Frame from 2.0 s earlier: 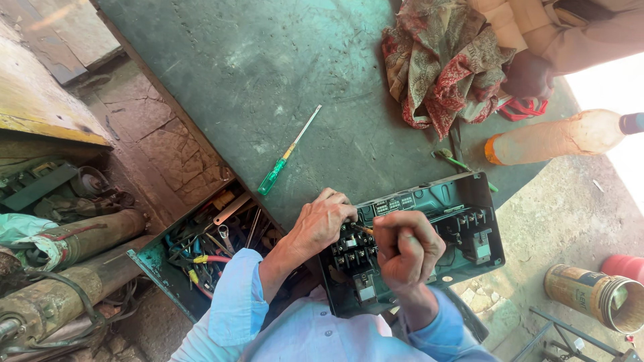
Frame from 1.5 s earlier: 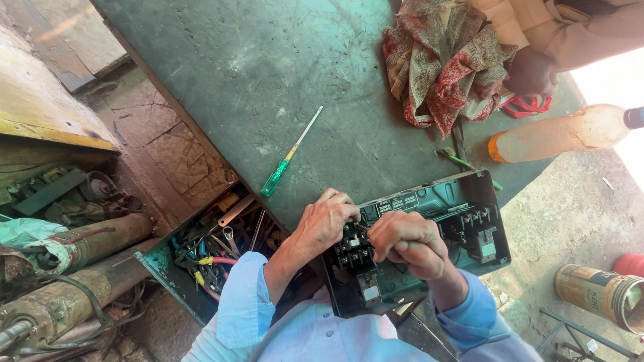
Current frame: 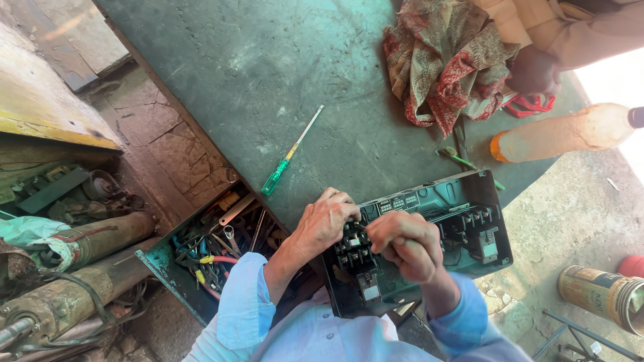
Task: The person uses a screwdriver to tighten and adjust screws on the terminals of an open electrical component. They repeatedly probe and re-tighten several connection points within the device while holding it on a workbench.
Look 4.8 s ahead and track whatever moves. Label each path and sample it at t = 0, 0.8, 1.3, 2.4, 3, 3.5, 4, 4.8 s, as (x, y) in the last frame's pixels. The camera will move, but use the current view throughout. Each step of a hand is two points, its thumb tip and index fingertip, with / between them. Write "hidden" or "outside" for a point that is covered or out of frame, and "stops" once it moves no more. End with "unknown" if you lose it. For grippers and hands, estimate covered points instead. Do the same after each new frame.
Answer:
green-handled screwdriver with yellow-sleeved shaft: (368, 231) (373, 227) hidden (376, 227) (387, 228) (419, 243) (414, 253) (383, 267)
left hand: (341, 221)/(354, 219) (342, 219)/(354, 220) (341, 218)/(353, 218) (343, 219)/(354, 221) (346, 220)/(356, 220) (350, 251)/(356, 227) (350, 249)/(355, 228) (335, 245)/(342, 229)
right hand: (395, 241)/(380, 247) (404, 227)/(392, 232) (386, 257)/(374, 262) (404, 232)/(392, 238) (425, 221)/(407, 220) (480, 248)/(459, 248) (477, 263)/(453, 263) (436, 280)/(413, 282)

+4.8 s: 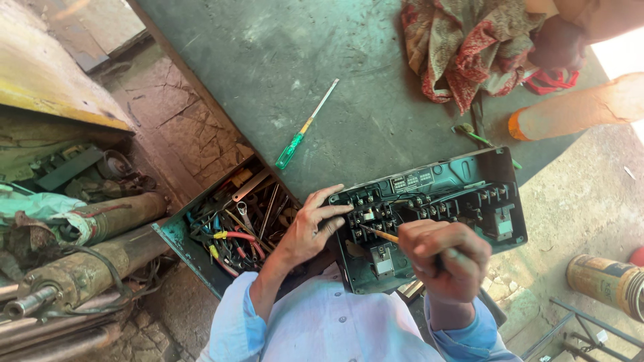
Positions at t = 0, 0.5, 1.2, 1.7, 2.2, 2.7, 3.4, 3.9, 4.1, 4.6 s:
green-handled screwdriver with yellow-sleeved shaft: (394, 239) (366, 233) hidden hidden (377, 236) (378, 232) (370, 231) (366, 225) (364, 223) (389, 235)
left hand: (343, 223)/(350, 208) (349, 246)/(346, 211) (347, 243)/(344, 210) stops
right hand: (449, 252)/(425, 254) (396, 253)/(378, 255) (385, 246)/(369, 258) (390, 248)/(373, 255) (409, 252)/(401, 255) (419, 252)/(398, 255) (396, 266)/(378, 276) (390, 252)/(375, 261) (395, 248)/(376, 251) (424, 254)/(416, 251)

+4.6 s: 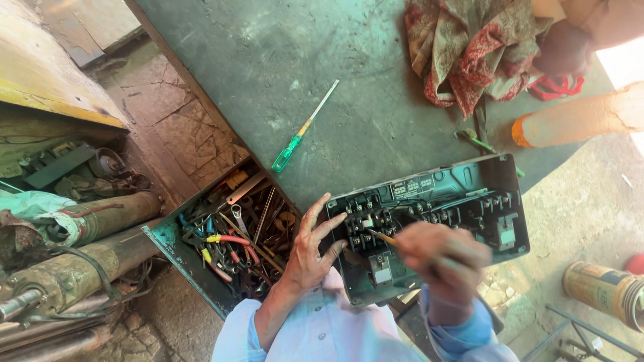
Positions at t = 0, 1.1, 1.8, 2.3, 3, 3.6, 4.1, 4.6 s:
green-handled screwdriver with yellow-sleeved shaft: (392, 241) (393, 233) (388, 228) (390, 228) (414, 229) (417, 229) (422, 228) (408, 225)
left hand: (345, 245)/(344, 215) (346, 245)/(344, 215) (364, 252)/(349, 211) stops
right hand: (429, 263)/(419, 259) (429, 255)/(405, 253) (419, 251)/(407, 261) (426, 241)/(411, 245) (459, 239)/(436, 241) (469, 239)/(444, 227) (478, 227)/(454, 213) (435, 252)/(417, 246)

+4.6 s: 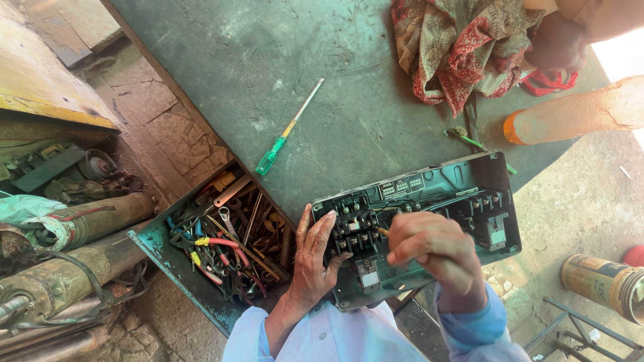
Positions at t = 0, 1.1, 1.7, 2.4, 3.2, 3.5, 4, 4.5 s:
green-handled screwdriver with yellow-sleeved shaft: (387, 233) (396, 236) (449, 271) (437, 284) (428, 288) (423, 288) (422, 286) (420, 275)
left hand: (351, 254)/(332, 216) (348, 254)/(328, 217) (367, 255)/(366, 231) (381, 246)/(373, 227) (386, 246)/(368, 228) (385, 245)/(367, 227) stops
right hand: (414, 262)/(397, 255) (443, 224)/(424, 222) (525, 288)/(512, 270) (490, 319)/(480, 299) (473, 342)/(445, 327) (458, 350)/(430, 340) (457, 346)/(430, 336) (431, 301)/(431, 273)

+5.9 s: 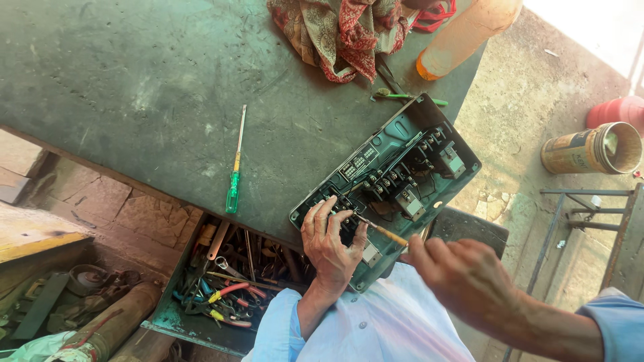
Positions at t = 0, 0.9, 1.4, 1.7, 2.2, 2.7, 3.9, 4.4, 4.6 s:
green-handled screwdriver with yellow-sleeved shaft: (401, 241) (391, 190) (371, 193) (374, 185) (365, 191) (353, 199) (346, 204) (340, 206) (339, 212)
left hand: (368, 221)/(348, 213) (353, 186)/(359, 177) (351, 196)/(359, 185) (352, 210)/(359, 199) (349, 212)/(354, 189) (358, 219)/(355, 206) (350, 222)/(340, 211) stops
right hand: (415, 264)/(416, 242) (390, 215)/(392, 203) (372, 208)/(372, 200) (375, 203)/(374, 194) (372, 210)/(365, 199) (363, 216)/(357, 204) (361, 221)/(354, 207) (366, 219)/(353, 205) (368, 219)/(353, 206)

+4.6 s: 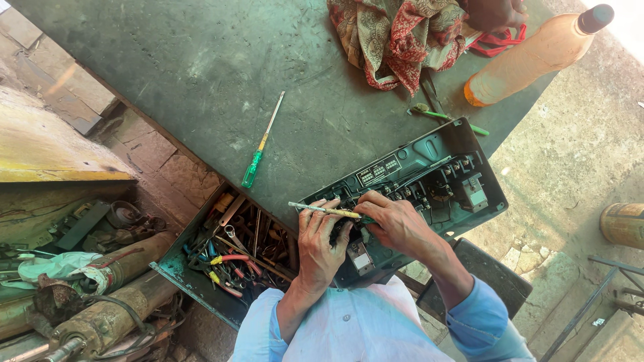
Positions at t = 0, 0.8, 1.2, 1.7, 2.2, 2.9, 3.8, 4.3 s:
green-handled screwdriver with yellow-sleeved shaft: (342, 212) (340, 209) (340, 203) (346, 193) (351, 193) (353, 192) (359, 192) (403, 220)
left hand: (350, 224)/(343, 211) (349, 224)/(343, 211) (349, 224)/(341, 213) (352, 223)/(346, 213) (351, 221)/(341, 210) (352, 225)/(343, 211) (352, 239)/(352, 216) (352, 239)/(350, 215)
right hand: (368, 227)/(357, 210) (367, 224)/(359, 210) (360, 220)/(356, 204) (358, 213)/(358, 200) (362, 218)/(366, 206) (362, 213)/(365, 204) (366, 213)/(366, 203) (422, 248)/(418, 220)

